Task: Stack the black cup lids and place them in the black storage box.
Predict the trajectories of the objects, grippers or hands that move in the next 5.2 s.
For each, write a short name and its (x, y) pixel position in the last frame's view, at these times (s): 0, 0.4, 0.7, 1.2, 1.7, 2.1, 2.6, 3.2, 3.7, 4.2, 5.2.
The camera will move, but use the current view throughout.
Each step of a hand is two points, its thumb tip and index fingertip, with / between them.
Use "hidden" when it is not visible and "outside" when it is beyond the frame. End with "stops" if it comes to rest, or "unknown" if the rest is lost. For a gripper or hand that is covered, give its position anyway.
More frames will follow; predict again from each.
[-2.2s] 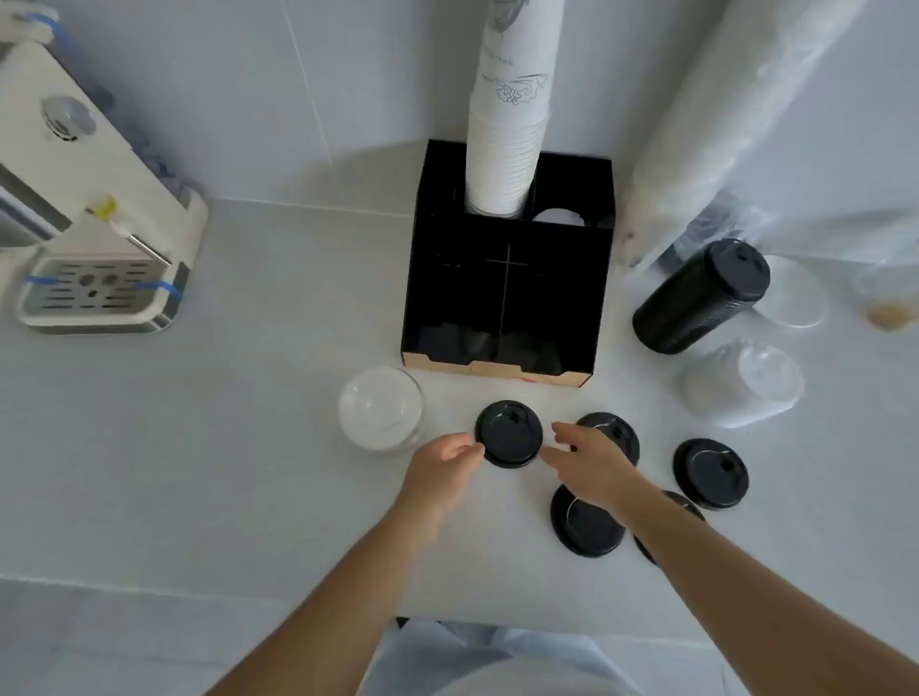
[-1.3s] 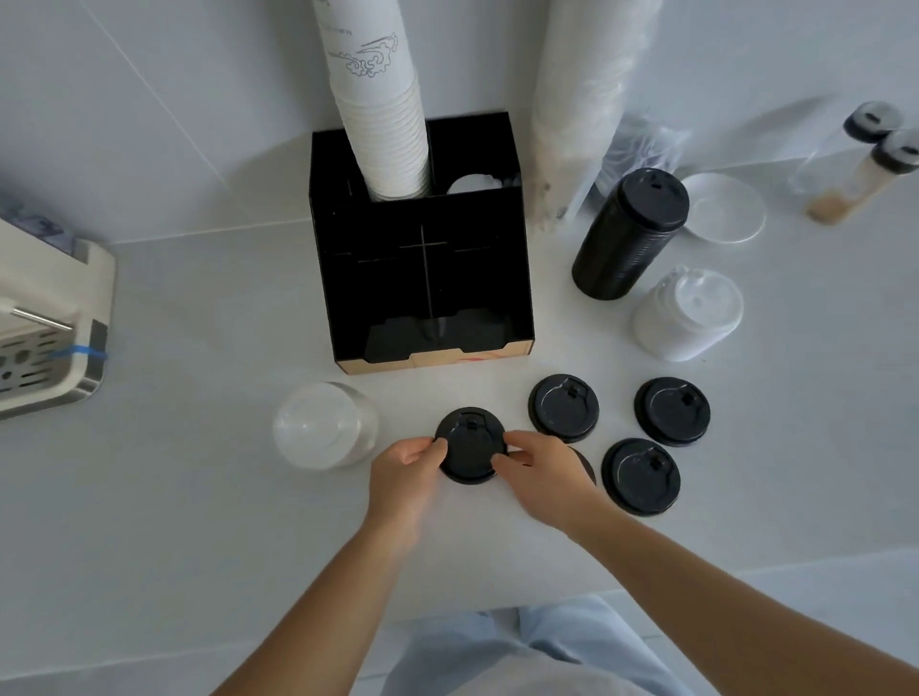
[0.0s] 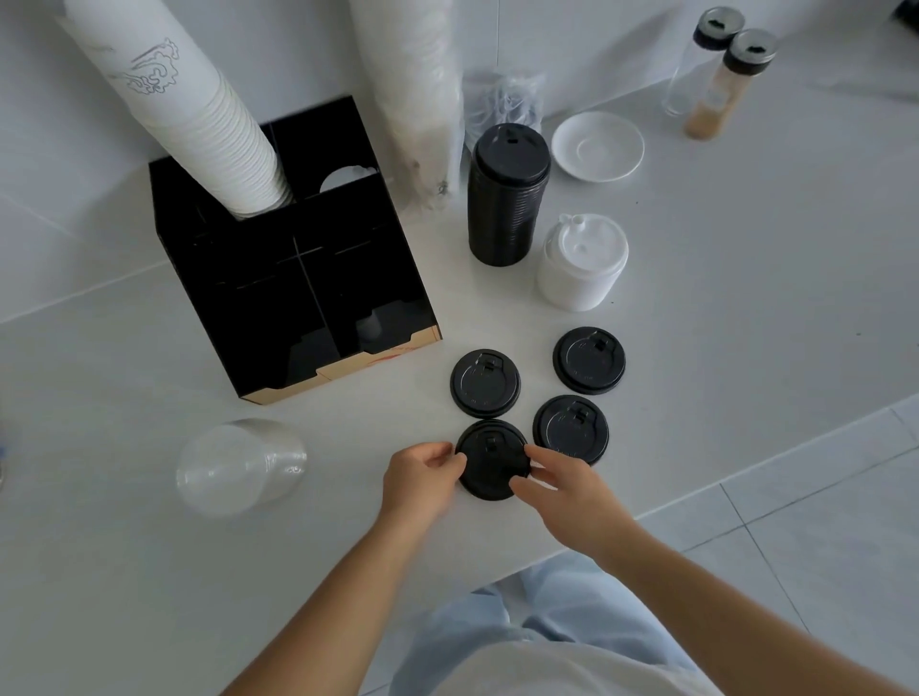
black cup lid: (492, 459) (504, 469) (559, 443) (587, 431) (576, 432) (573, 433) (602, 369) (598, 355) (594, 368) (510, 380) (483, 371)
left hand: (464, 454)/(452, 445) (472, 462)/(470, 454) (529, 427)/(524, 414) (564, 402)/(559, 398) (561, 402)/(558, 416) (552, 413)/(549, 405) (578, 352)/(572, 342) (580, 342)/(573, 325) (576, 365)/(554, 355) (485, 375)/(474, 361) (457, 364)/(448, 355)
right hand: (512, 477)/(522, 444) (534, 481)/(528, 453) (586, 458)/(585, 435) (612, 444)/(609, 437) (602, 437)/(602, 439) (597, 449)/(599, 438) (630, 379)/(628, 365) (623, 365)/(619, 358) (623, 369)/(612, 361) (538, 380)/(533, 371) (509, 365)/(506, 362)

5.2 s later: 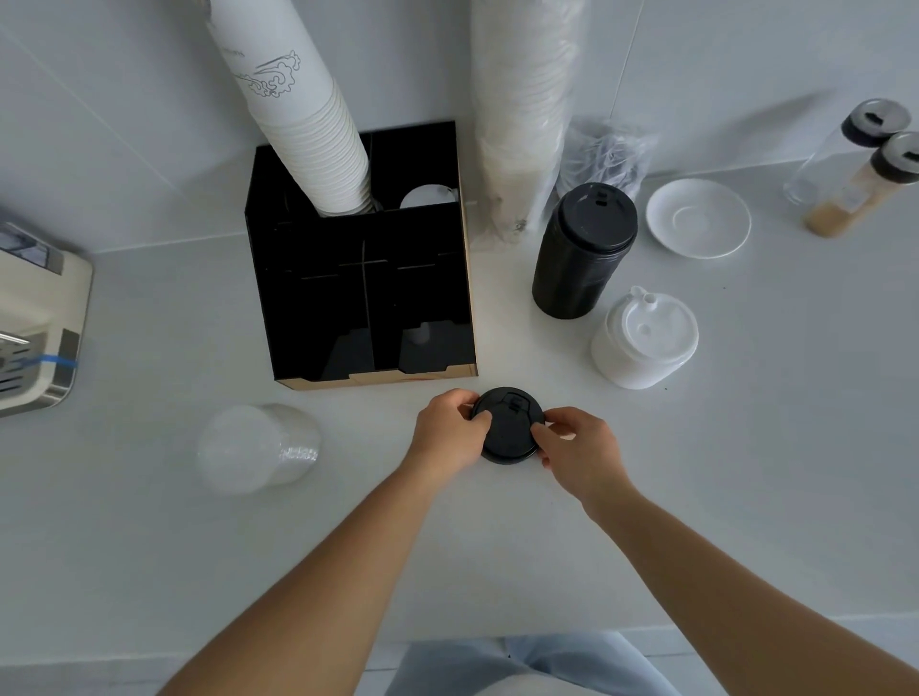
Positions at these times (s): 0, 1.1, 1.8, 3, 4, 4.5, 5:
black cup lid: (508, 423) (511, 428) (498, 434) (311, 319) (324, 331) stops
left hand: (485, 409)/(479, 395) (491, 414)/(494, 424) (476, 433)/(479, 425) (261, 335)/(279, 346) (228, 296)/(285, 309) (236, 299)/(295, 310) (162, 342)/(230, 358)
right hand: (537, 425)/(535, 420) (541, 421)/(540, 417) (524, 427)/(519, 431) (323, 292)/(321, 285) (299, 256)/(336, 296) (304, 256)/(338, 288) (296, 242)/(318, 284)

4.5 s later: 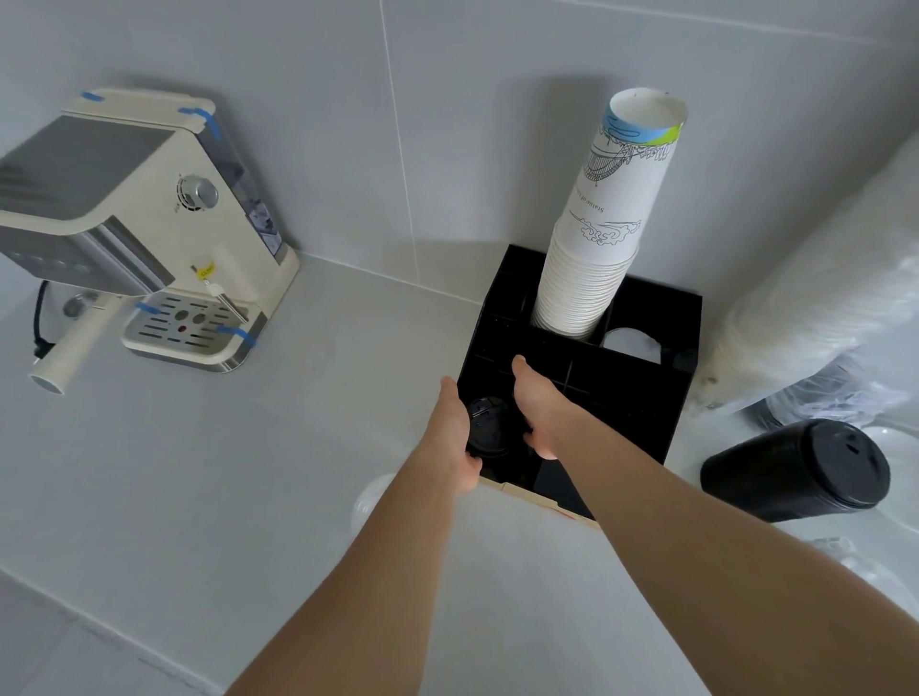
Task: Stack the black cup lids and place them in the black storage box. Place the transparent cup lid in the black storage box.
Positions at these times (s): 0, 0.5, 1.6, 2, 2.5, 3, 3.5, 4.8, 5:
stack of transparent lids: (372, 507) (372, 507) (409, 515) (412, 512) (412, 509) (414, 516) (474, 514) (591, 450) (587, 457)
left hand: (452, 375)/(486, 400) (401, 404)/(429, 429) (391, 506)/(384, 480) (393, 506)/(395, 494) (393, 500)/(391, 514) (385, 507)/(384, 511) (445, 508)/(456, 513) (593, 455)/(577, 461) (584, 457)/(568, 463)
right hand: (516, 356)/(517, 387) (543, 359)/(523, 389) (421, 510)/(442, 485) (430, 507)/(447, 493) (430, 506)/(444, 496) (432, 511)/(437, 514) (508, 518)/(502, 512) (608, 427)/(603, 419) (606, 436)/(594, 414)

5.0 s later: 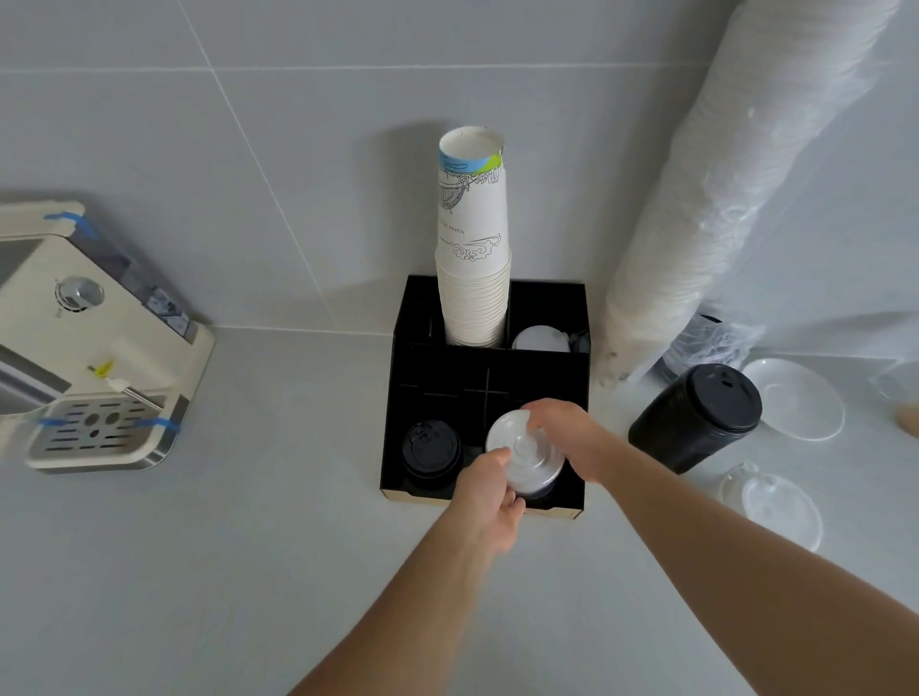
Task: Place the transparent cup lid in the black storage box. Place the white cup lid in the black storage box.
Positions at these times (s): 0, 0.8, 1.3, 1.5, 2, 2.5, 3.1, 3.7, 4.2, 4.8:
stack of white lids: (773, 509) (773, 509) (773, 509) (773, 509) (773, 509) (773, 509) (762, 516) (763, 523) (752, 524) (674, 387)
left hand: (513, 453)/(505, 463) (509, 459)/(503, 466) (480, 481)/(506, 474) (519, 495)/(550, 487) (654, 514)/(666, 509) (697, 494)/(699, 498) (787, 520)/(757, 515) (775, 522)/(749, 508) (772, 528)/(720, 483) (664, 426)/(598, 394)
right hand: (530, 428)/(518, 412) (573, 404)/(569, 397) (758, 418)/(686, 418) (884, 449)/(787, 442) outside outside/(891, 499) (798, 515)/(781, 495) (824, 532)/(784, 513) (825, 542)/(769, 499) (727, 391)/(703, 371)

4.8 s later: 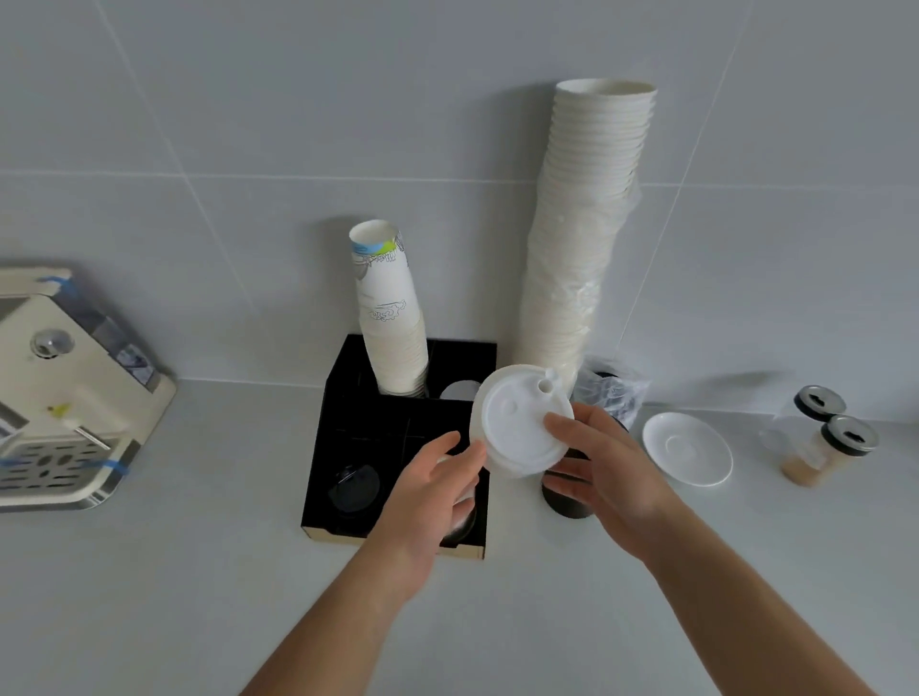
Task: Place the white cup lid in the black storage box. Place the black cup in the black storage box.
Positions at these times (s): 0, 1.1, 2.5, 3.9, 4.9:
stack of white lids: (520, 420) (464, 342) (462, 363) (461, 371) (462, 372)
left hand: (484, 445)/(466, 428) (450, 335)/(452, 346) (446, 372)/(448, 361) (448, 379)/(443, 366) (484, 441)/(503, 449)
right hand: (543, 420)/(543, 408) (484, 339)/(485, 346) (476, 370)/(478, 373) (486, 360)/(480, 372) (727, 436)/(680, 439)

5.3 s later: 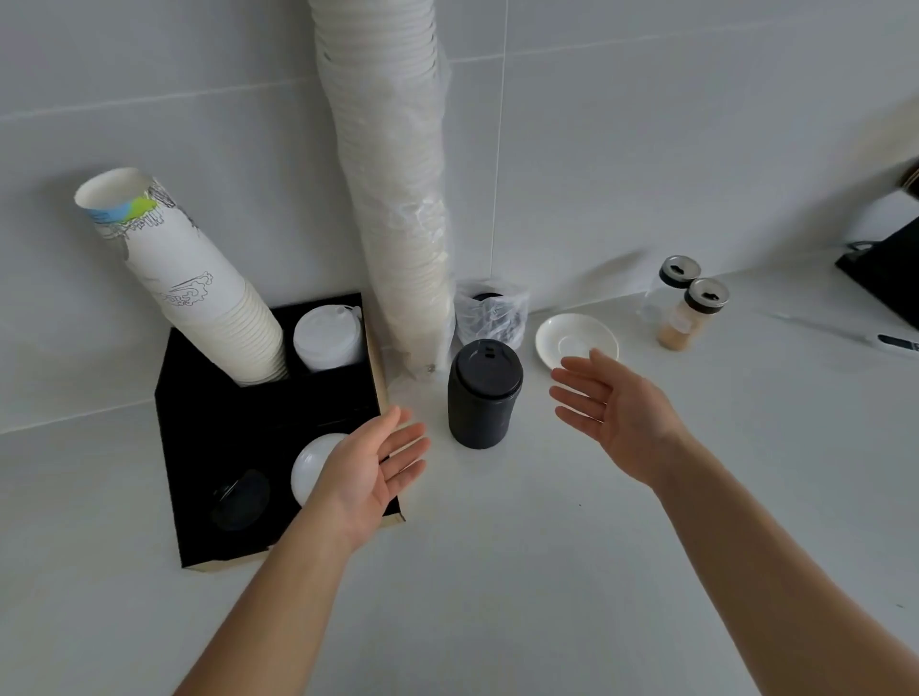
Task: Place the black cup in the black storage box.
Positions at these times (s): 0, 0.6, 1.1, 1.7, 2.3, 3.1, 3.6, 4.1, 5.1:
black ribbed cup: (484, 393) (483, 390) (482, 393) (493, 397) (496, 401) (326, 456) (218, 482) (228, 469) (223, 474)
left hand: (396, 412)/(413, 416) (475, 366)/(464, 373) (459, 377)/(475, 386) (449, 380)/(459, 414) (445, 393)/(462, 419) (223, 504)/(278, 501) (121, 554)/(196, 536) (134, 544)/(201, 531) (157, 494)/(198, 478)
right hand: (585, 356)/(561, 367) (489, 358)/(492, 346) (488, 368)/(484, 359) (510, 368)/(502, 362) (511, 374)/(501, 363) (310, 436)/(295, 417) (163, 465)/(150, 451) (179, 442)/(183, 435) (178, 451)/(189, 442)

